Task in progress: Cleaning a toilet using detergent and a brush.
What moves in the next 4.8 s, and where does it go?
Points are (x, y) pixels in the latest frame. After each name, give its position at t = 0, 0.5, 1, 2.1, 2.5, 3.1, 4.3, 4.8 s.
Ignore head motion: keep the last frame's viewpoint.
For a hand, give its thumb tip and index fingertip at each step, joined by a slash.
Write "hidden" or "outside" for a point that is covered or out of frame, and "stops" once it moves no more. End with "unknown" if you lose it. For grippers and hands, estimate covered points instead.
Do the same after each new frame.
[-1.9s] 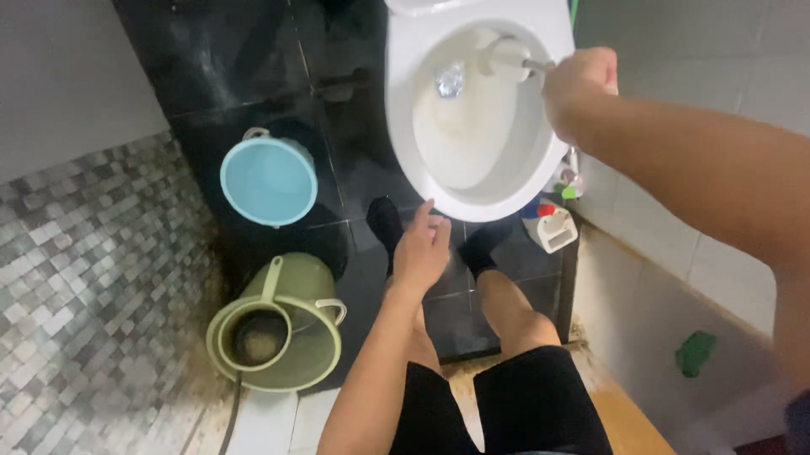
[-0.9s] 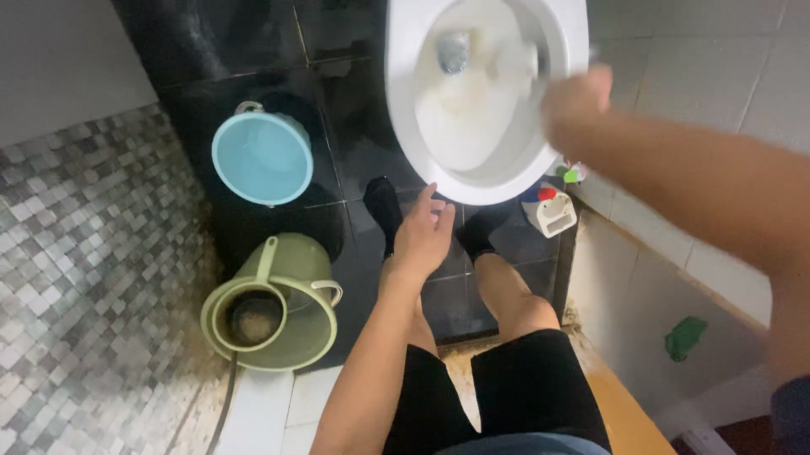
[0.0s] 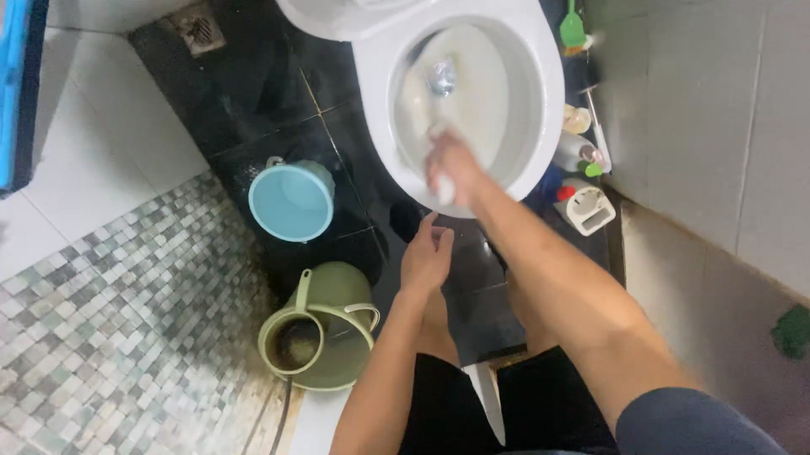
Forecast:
white toilet brush with metal handle: (438, 136) (535, 192) (583, 177) (564, 96) stops
flexible metal water hose: (283, 411) (283, 411) (283, 411) (283, 411) (283, 411) (314, 417) (418, 451) outside
left hand: (448, 232)/(433, 213) (481, 261)/(465, 236) (580, 252)/(569, 235) (528, 309)/(510, 290) (379, 374)/(372, 361) (286, 446)/(298, 431) outside outside
right hand: (433, 151)/(429, 150) (574, 256)/(579, 240) (599, 231)/(612, 212) (542, 303)/(535, 284) (385, 369)/(380, 352) (289, 412)/(297, 418) (508, 319)/(514, 343) (557, 348)/(566, 359)

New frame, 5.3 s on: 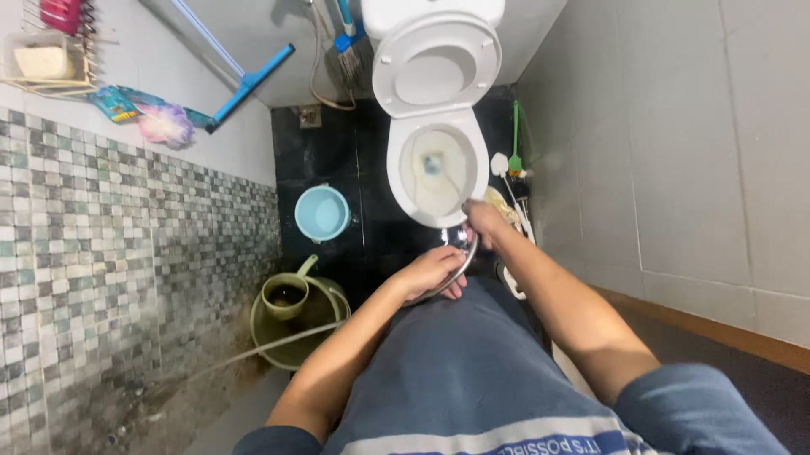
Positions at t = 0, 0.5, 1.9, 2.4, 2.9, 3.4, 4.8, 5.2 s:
flexible metal water hose: (335, 326) (409, 304) (331, 333) (299, 346) (294, 353) (382, 312) (365, 312) (366, 311)
left hand: (461, 255)/(465, 265) (421, 284)/(427, 291) (425, 246)/(431, 245) (439, 236)/(437, 216) (442, 186)/(453, 186) (397, 240)/(399, 235) (384, 252)/(384, 246) (387, 250)/(388, 243)
right hand: (465, 205)/(458, 211) (440, 224)/(445, 223) (477, 223)/(478, 220) (453, 237)/(453, 235) (446, 251)/(449, 245) (483, 235)/(487, 231) (486, 229)/(489, 229) (479, 239)/(483, 237)

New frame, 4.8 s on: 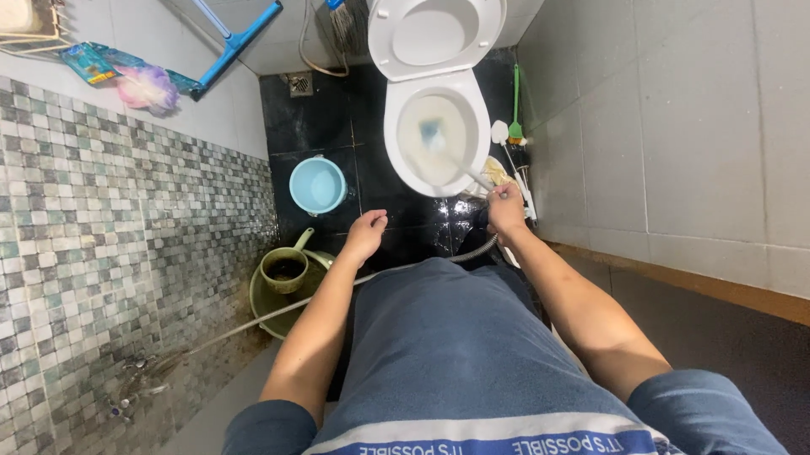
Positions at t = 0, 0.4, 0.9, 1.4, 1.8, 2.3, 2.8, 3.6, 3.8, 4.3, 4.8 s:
flexible metal water hose: (367, 278) (368, 278) (371, 278) (374, 277) (376, 276) (372, 257) (370, 253) (408, 215) (422, 189) (420, 178) (363, 200)
white toilet seat ring: (434, 28) (434, 28) (434, 28) (434, 28) (434, 28) (434, 28) (434, 28) (434, 28) (434, 28) (444, 88) (440, 119)
left hand: (385, 217)/(384, 211) (388, 214)/(388, 208) (388, 218)/(389, 213) (392, 218)/(393, 212) (388, 216)/(389, 210) (380, 200)/(383, 194) (379, 178)/(384, 172) (415, 51)/(417, 65) outside/(417, 3) (424, 98)/(427, 97) (401, 148)/(416, 161)
right hand: (490, 192)/(493, 191) (482, 202)/(486, 200) (489, 217)/(493, 213) (525, 198)/(528, 197) (512, 177)/(519, 175) (483, 129)/(491, 125) (467, 119)/(475, 117) (496, 114)/(502, 114) (492, 103)/(496, 104) (493, 116)/(501, 117) (448, 132)/(454, 131)

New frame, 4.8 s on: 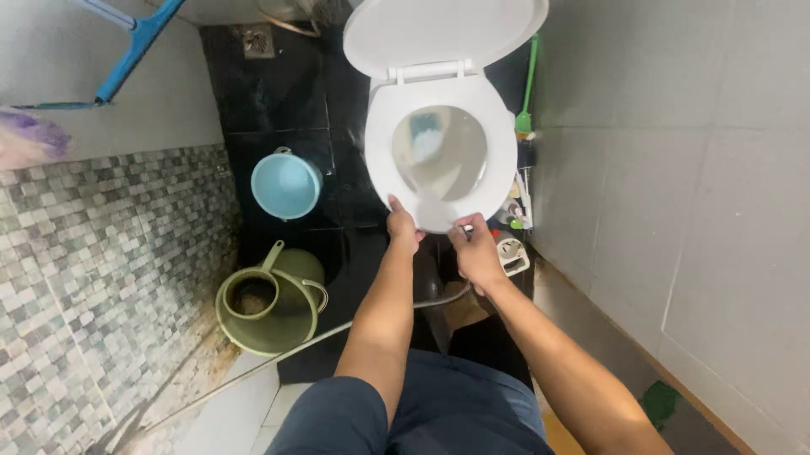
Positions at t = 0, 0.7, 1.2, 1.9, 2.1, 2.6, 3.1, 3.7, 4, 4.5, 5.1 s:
flexible metal water hose: (339, 329) (334, 309) (362, 285) (391, 235) (392, 227) (391, 233) (379, 262) (380, 299) (339, 312) (343, 280) (391, 216)
white toilet lid: (443, 28) (443, 28) (443, 28) (443, 28) (443, 28) (443, 28) (456, 23) (446, 114) (438, 148) (440, 137) (440, 137)
left hand: (389, 198)/(407, 206) (400, 175)/(369, 171) (455, 219)/(450, 188) (383, 77)/(383, 74) (390, 43)/(393, 37) (392, 16)/(407, 10) outside/(400, 11) (400, 142)/(413, 139) (410, 208)/(414, 206) (396, 191)/(400, 202) (412, 103)/(399, 92)
right hand: (451, 231)/(458, 225) (453, 245)/(458, 239) (468, 186)/(474, 182) (460, 156)/(466, 151) (452, 147)/(461, 141) (483, 143)/(495, 138) (471, 187)/(478, 186) (467, 263)/(474, 262) (461, 272)/(462, 270) (442, 219)/(443, 218) (445, 146)/(449, 145)

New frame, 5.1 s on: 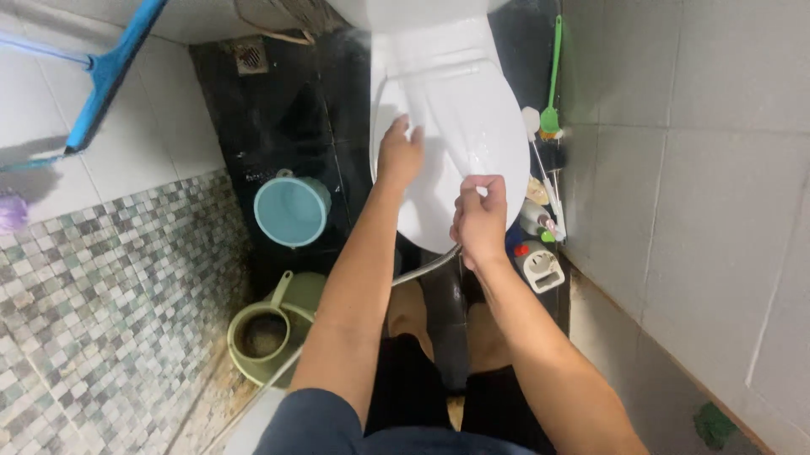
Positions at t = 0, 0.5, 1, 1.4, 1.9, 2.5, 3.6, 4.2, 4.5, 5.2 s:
flexible metal water hose: (402, 278) (377, 233) (382, 217) (383, 212) (382, 211) (384, 206) (388, 331) (257, 445) (369, 101) (218, 199)
left hand: (420, 128)/(405, 115) (432, 83)/(400, 36) (379, 38)/(375, 39) (376, 43)/(375, 46) (372, 60)/(376, 65) (377, 46)/(374, 40) (431, 230)/(400, 228) (440, 176)/(466, 201) (359, 129)/(379, 140) (241, 44)/(280, 63)
right hand: (464, 187)/(469, 185) (427, 148)/(430, 148) (424, 149)/(427, 151) (419, 148)/(421, 149) (427, 147)/(431, 147) (420, 135)/(423, 134) (470, 276)/(464, 279) (460, 130)/(437, 140) (396, 2)/(380, 15) outside

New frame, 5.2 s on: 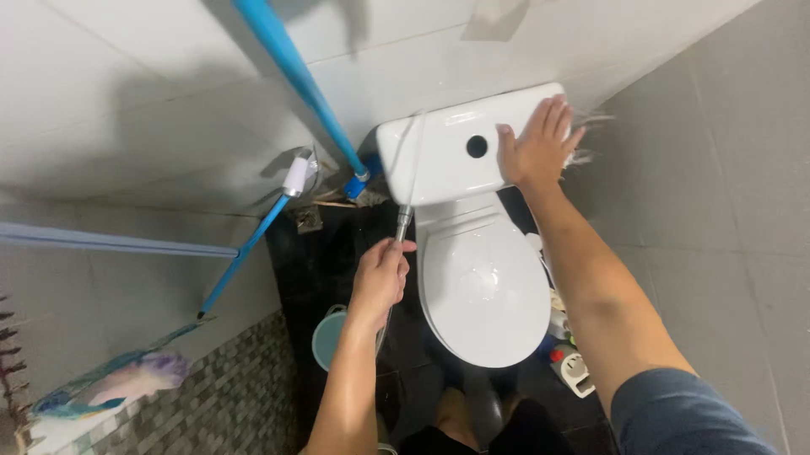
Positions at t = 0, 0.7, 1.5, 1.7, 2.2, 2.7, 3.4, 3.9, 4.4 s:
flexible metal water hose: (382, 331) (494, 317) outside outside outside outside outside outside outside
left hand: (398, 244)/(414, 249) (494, 328)/(507, 329) outside outside outside outside outside/(584, 451) outside outside
right hand: (500, 128)/(552, 99) (523, 212)/(525, 203) (546, 402)/(535, 411) outside outside outside outside outside outside

